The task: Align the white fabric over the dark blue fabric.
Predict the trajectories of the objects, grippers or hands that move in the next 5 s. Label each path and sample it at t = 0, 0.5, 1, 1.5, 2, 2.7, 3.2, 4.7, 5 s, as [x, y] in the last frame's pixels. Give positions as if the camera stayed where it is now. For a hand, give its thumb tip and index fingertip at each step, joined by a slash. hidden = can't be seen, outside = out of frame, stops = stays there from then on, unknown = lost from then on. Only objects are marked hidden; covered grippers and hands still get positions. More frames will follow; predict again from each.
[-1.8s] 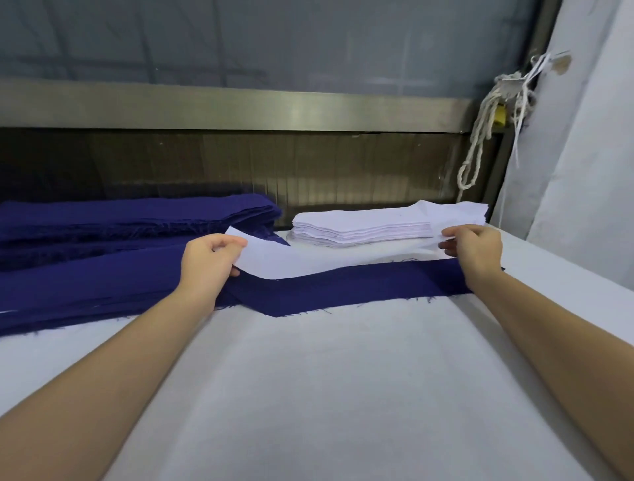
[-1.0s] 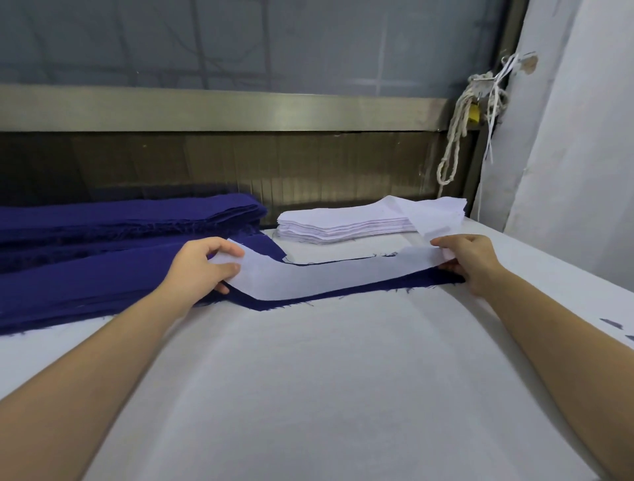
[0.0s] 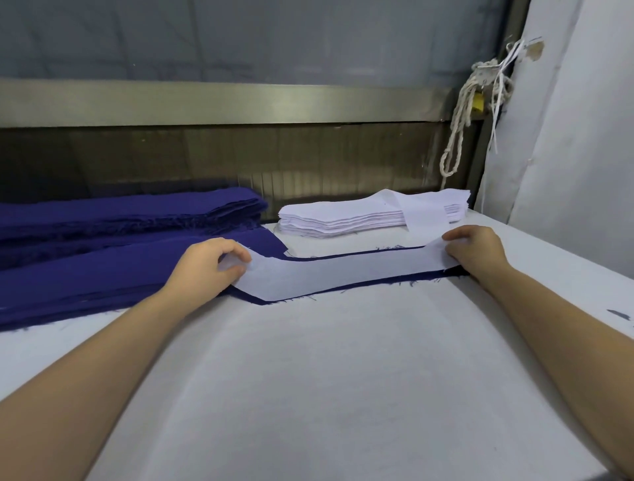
white fabric strip: [412, 203] [412, 203] [412, 203] [412, 203] [412, 203] [412, 203] [409, 203] [339, 207] [340, 205]
left hand: [240, 266]/[250, 261] [238, 267]/[250, 264] [234, 267]/[250, 266] [232, 261]/[243, 261] [219, 250]/[225, 247] [207, 234]/[211, 224] [218, 235]/[222, 223] [249, 189]/[248, 170] [235, 204]/[239, 186]
right hand: [456, 245]/[443, 236] [454, 243]/[447, 241] [456, 251]/[453, 245] [453, 251]/[453, 244] [424, 239]/[421, 233] [307, 221]/[302, 212] [314, 208]/[309, 206] [363, 206]/[354, 206] [391, 199]/[385, 197]

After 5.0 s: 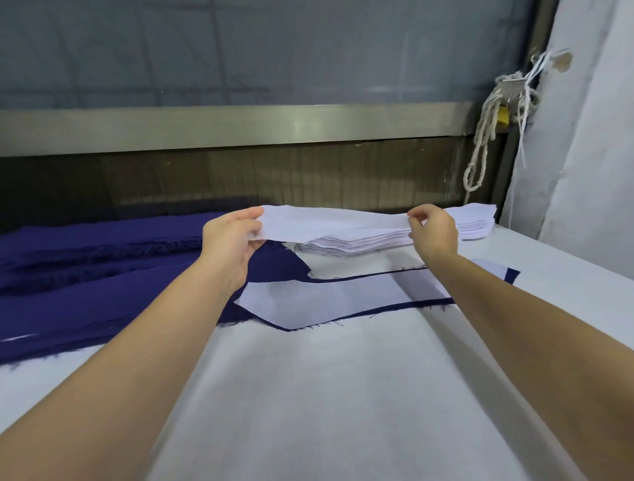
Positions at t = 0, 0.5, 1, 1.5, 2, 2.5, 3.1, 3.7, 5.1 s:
white fabric strip: [362, 223] [344, 264] [337, 250] [341, 240] [359, 285] [364, 280] [368, 290] [372, 289] [365, 294]
left hand: [260, 227]/[264, 208] [257, 228]/[260, 211] [251, 209]/[250, 195] [239, 246]/[245, 228] [249, 274]/[255, 267] [254, 283]/[263, 273] [254, 293]/[268, 285] [253, 292]/[270, 283] [245, 293]/[255, 288]
right hand: [416, 217]/[409, 215] [396, 241]/[390, 222] [392, 260]/[382, 250] [438, 241]/[427, 239] [477, 254]/[464, 263] [503, 263]/[477, 252] [498, 271]/[470, 270] [509, 268]/[478, 264] [489, 273]/[480, 275]

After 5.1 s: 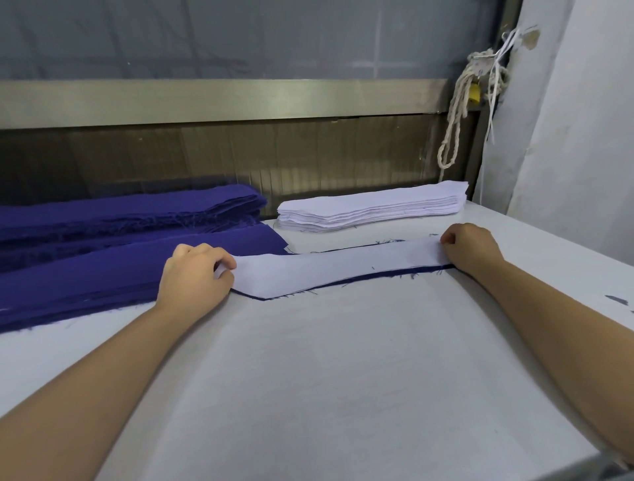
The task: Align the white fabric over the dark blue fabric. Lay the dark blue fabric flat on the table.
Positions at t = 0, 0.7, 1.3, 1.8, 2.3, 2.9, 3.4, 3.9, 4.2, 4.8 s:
white fabric strip: [340, 265] [403, 246] [403, 246] [403, 246] [403, 246] [403, 246] [403, 246] [403, 246] [403, 246] hidden
dark blue fabric strip: [124, 205] [124, 205] [101, 200] [87, 201] [79, 202] [82, 194] [107, 202] [217, 217] [320, 245] [332, 257]
left hand: [222, 266]/[233, 261] [189, 215]/[187, 205] [179, 209]/[180, 199] [176, 210]/[176, 201] [175, 213]/[177, 203] [157, 195]/[156, 193] [170, 198]/[156, 194] [192, 214]/[187, 207] [214, 226]/[210, 214] [220, 243]/[222, 238]
right hand: [457, 244]/[449, 246] [290, 212]/[276, 200] [228, 198]/[217, 192] [200, 198]/[203, 197] [206, 191]/[190, 182] [199, 171]/[192, 172] [284, 207]/[278, 208] [396, 208]/[388, 220] [434, 229]/[419, 221] [439, 237]/[431, 231]

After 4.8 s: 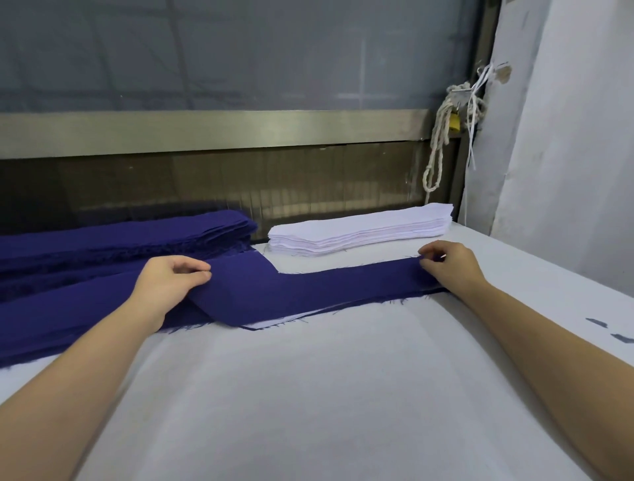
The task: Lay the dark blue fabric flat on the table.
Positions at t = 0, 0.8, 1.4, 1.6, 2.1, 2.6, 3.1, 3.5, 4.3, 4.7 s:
dark blue fabric strip: [322, 289] [331, 293] [332, 292] [333, 292] [334, 293] [330, 282] [236, 269] [118, 294] [96, 300] [96, 300]
left hand: [210, 272]/[212, 266] [225, 291]/[229, 283] [231, 292]/[237, 268] [236, 284]/[236, 263] [231, 269]/[244, 265] [211, 254]/[219, 244] [80, 271]/[81, 248] outside outside [76, 247]/[80, 231]
right hand: [427, 260]/[419, 255] [459, 266]/[435, 266] [448, 270]/[455, 265] [448, 269]/[450, 256] [451, 262]/[431, 246] [446, 258]/[432, 245] [360, 253]/[356, 232] [267, 259]/[260, 244] [212, 239]/[206, 218] [210, 223]/[201, 220]

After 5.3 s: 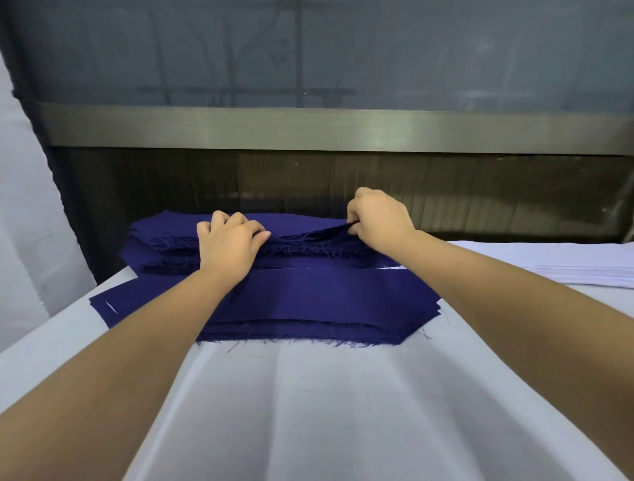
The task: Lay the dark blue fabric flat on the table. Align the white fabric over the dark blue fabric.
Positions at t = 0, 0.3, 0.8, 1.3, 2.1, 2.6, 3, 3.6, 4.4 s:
dark blue fabric strip: [277, 224] [280, 224] [284, 228] [363, 252] [491, 319] [527, 339] [546, 348] [544, 359] [544, 359]
left hand: [265, 226]/[263, 224] [283, 230]/[275, 217] [270, 230]/[276, 229] [338, 258]/[342, 246] [412, 335]/[427, 325] [457, 351]/[473, 332] [486, 362]/[489, 352] [428, 301]/[422, 289] [421, 290]/[400, 278]
right hand: [350, 223]/[349, 218] [339, 218]/[349, 221] [393, 239]/[378, 237] [550, 294]/[536, 291] outside/[629, 318] outside [633, 325]/outside [491, 264]/[477, 255] [477, 244]/[471, 248]

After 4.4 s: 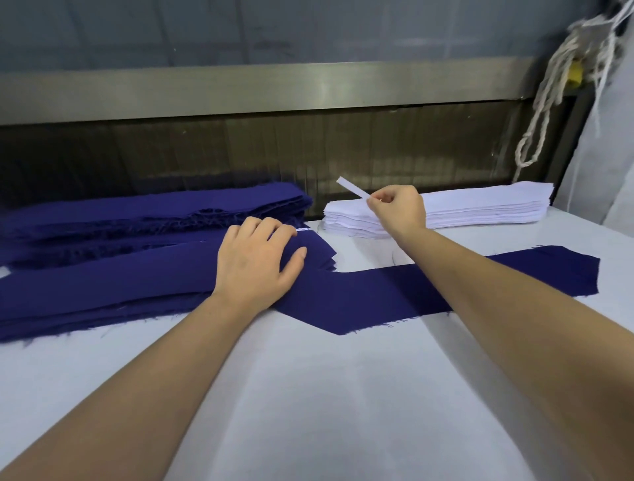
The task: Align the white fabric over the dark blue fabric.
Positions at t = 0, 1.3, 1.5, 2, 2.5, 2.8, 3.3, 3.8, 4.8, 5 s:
white fabric strip: [436, 197] [349, 227] [354, 231] [390, 249] [410, 281] [414, 281] [419, 282] stops
left hand: [301, 246]/[290, 239] [260, 228]/[253, 216] [263, 238]/[264, 216] [278, 249]/[285, 243] [296, 286]/[304, 276] [295, 288]/[306, 284] [312, 287]/[320, 287] [306, 292]/[315, 287] [310, 300]/[315, 292] [310, 301]/[314, 289]
right hand: [372, 198]/[368, 203] [443, 220]/[434, 208] [463, 215]/[452, 208] [503, 246]/[494, 215] [527, 248]/[522, 252] [542, 260]/[527, 244] [554, 248]/[538, 249] [576, 251]/[551, 249] [586, 255]/[558, 252] [585, 256]/[558, 252]

